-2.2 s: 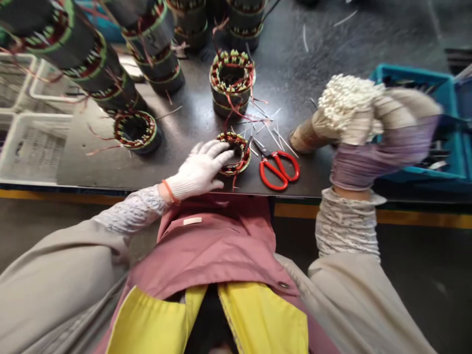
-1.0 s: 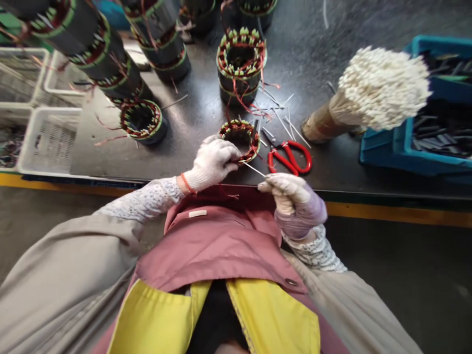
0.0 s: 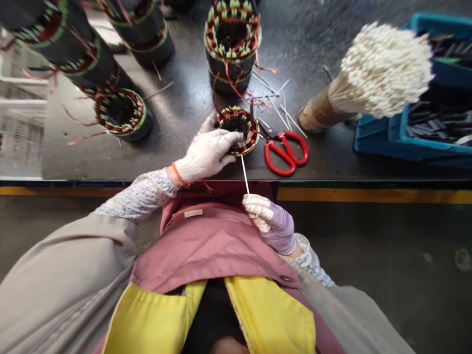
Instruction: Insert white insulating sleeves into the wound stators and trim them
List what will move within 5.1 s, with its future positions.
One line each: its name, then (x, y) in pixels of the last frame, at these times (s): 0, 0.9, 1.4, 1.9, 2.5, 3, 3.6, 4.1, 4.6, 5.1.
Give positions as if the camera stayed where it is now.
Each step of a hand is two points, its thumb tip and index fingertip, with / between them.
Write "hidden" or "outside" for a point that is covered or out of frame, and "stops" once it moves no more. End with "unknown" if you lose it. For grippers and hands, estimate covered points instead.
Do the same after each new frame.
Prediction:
wound stator ring: (237, 131) (237, 131) (236, 134) (235, 134) (236, 136) (240, 135) (241, 137) (238, 137) stops
white insulating sleeve: (246, 177) (243, 159) (243, 164) (248, 158) (256, 140) (307, 145) stops
white insulating sleeve: hidden hidden hidden hidden hidden hidden hidden (246, 196) (250, 189) (254, 181)
left hand: (235, 159)/(242, 142) (241, 154)/(244, 155) (240, 154)/(244, 155) (239, 156)/(244, 154) (230, 161)/(241, 155) (236, 152)/(241, 152) (237, 147)/(235, 150) (224, 150)/(213, 152) (220, 146)/(218, 148) (226, 157)/(230, 158)
right hand: (253, 213)/(245, 207) (237, 161)/(242, 167) (235, 160)/(242, 167) (239, 153)/(242, 158) (289, 102)/(284, 139) (402, 54)/(361, 45) (267, 231)/(259, 230) (238, 167)/(231, 166) (240, 171)/(232, 168) (256, 177)/(253, 174)

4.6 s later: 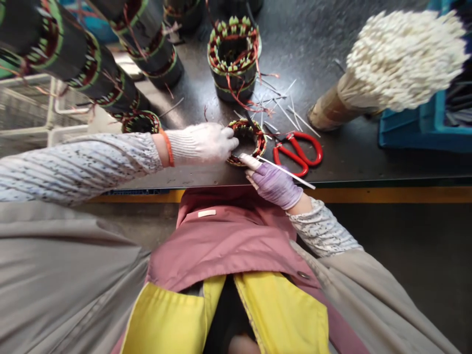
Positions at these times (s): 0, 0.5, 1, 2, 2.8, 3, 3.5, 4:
wound stator ring: (245, 143) (245, 145) (255, 139) stops
white insulating sleeve: (258, 191) (262, 182) (267, 180) (258, 180) (255, 165) (256, 173) (259, 164) (261, 162)
left hand: (227, 151)/(226, 153) (234, 161)/(239, 162) (252, 164)/(255, 157) (251, 162)/(258, 150) (253, 159)/(259, 145) (256, 162)/(262, 160) stops
right hand: (249, 175)/(241, 171) (263, 180)/(259, 177) (271, 221)/(266, 220) (264, 214)/(261, 211) (254, 174)/(254, 172) (253, 179)/(255, 182) (249, 168)/(255, 176) (250, 165)/(255, 173)

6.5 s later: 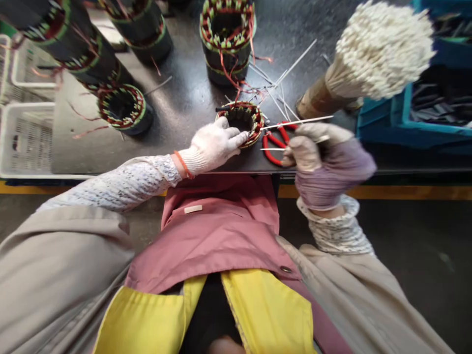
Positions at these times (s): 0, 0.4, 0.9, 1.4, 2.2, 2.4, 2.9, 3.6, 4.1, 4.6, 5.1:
white insulating sleeve: hidden (256, 158) (246, 166) (243, 153) (243, 146) (241, 148) (247, 138) (244, 148) (245, 151) (240, 150) (247, 134)
left hand: (239, 150)/(248, 137) (238, 151)/(247, 136) (241, 148)/(249, 135) (240, 144)/(244, 136) (240, 145)/(246, 144) (240, 145)/(246, 144) (241, 146)/(246, 143) (241, 141)/(248, 140) stops

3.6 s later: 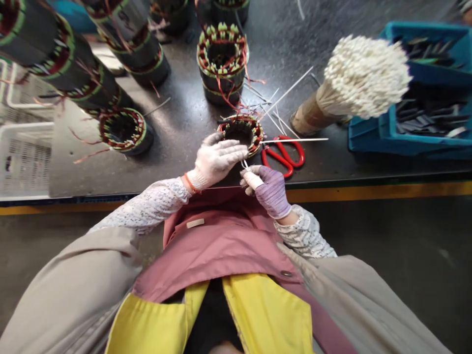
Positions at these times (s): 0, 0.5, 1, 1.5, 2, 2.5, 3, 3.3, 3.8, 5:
wound stator ring: (240, 138) (239, 135) (240, 133) (238, 135) (240, 140) (238, 138) (229, 156) (230, 156) (230, 152) (224, 147)
red-handled scissors: (279, 151) (279, 151) (279, 151) (279, 151) (279, 151) (279, 151) (291, 195) (274, 183) (278, 179) (270, 167)
white insulating sleeve: (245, 166) (245, 168) (241, 167) (247, 151) (238, 168) (237, 160) stops
left hand: (241, 157)/(247, 155) (241, 157)/(246, 154) (239, 156)/(246, 156) (240, 156)/(246, 154) (239, 161)/(240, 151) (234, 170)/(239, 149) (234, 178)/(235, 163) (236, 177)/(235, 163) (231, 176)/(232, 164) (238, 172)/(252, 153)
right hand: (241, 169)/(241, 173) (247, 168)/(251, 164) (233, 163)/(233, 171) (237, 158)/(247, 162) (263, 156)/(265, 177) (301, 147)/(295, 140) (287, 191)/(284, 173) (265, 185)/(265, 167) (272, 183)/(272, 163) (264, 164)/(262, 147)

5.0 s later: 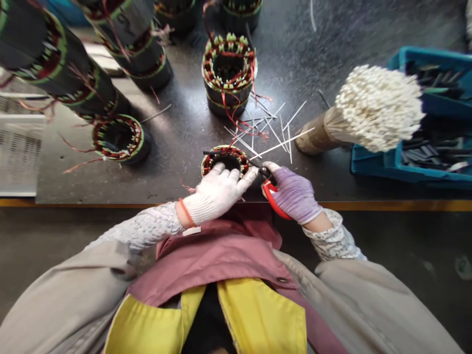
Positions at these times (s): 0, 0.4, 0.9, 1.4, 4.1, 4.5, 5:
wound stator ring: (226, 167) (223, 165) (92, 135) (79, 136) stops
wound stator ring: (229, 65) (229, 65) (229, 65) (229, 65) (237, 162) (239, 160) (241, 160)
red-handled scissors: (271, 186) (283, 187) (280, 189) (287, 166) (291, 168) stops
white insulating sleeve: hidden hidden hidden hidden (282, 173) (254, 183) (247, 197)
left hand: (238, 191)/(254, 172) (231, 189)/(244, 161) (119, 154)/(107, 117) (218, 82)/(221, 64) (231, 184)/(241, 175) (238, 183)/(245, 173) (239, 180)/(244, 169)
right hand: (266, 183)/(265, 164) (272, 183)/(272, 170) (273, 188)/(276, 171) (287, 169)/(291, 156) (300, 199)/(292, 194) (257, 224)/(255, 227) (260, 241)/(257, 242)

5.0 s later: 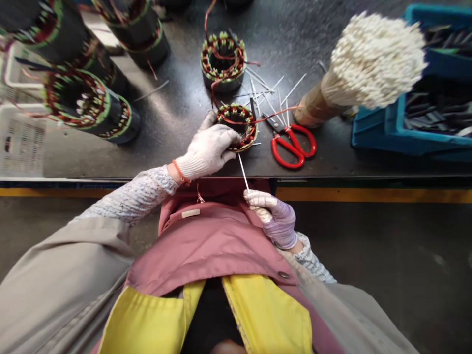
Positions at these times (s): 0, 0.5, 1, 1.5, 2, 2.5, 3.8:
wound stator ring: (236, 128) (235, 128) (234, 127) (230, 138) (232, 137) (231, 136) (244, 132)
white insulating sleeve: (244, 173) (240, 161) (242, 159) (245, 156) (258, 179) stops
left hand: (235, 153)/(241, 141) (236, 146)/(242, 136) (238, 149)/(242, 150) (234, 156)/(246, 154) (217, 148)/(236, 148) (215, 155)/(233, 154) (235, 153)/(246, 149)
right hand: (254, 208)/(250, 206) (241, 164)/(240, 163) (234, 150)/(238, 151) (258, 120)/(258, 148) (350, 57)/(353, 53) unknown

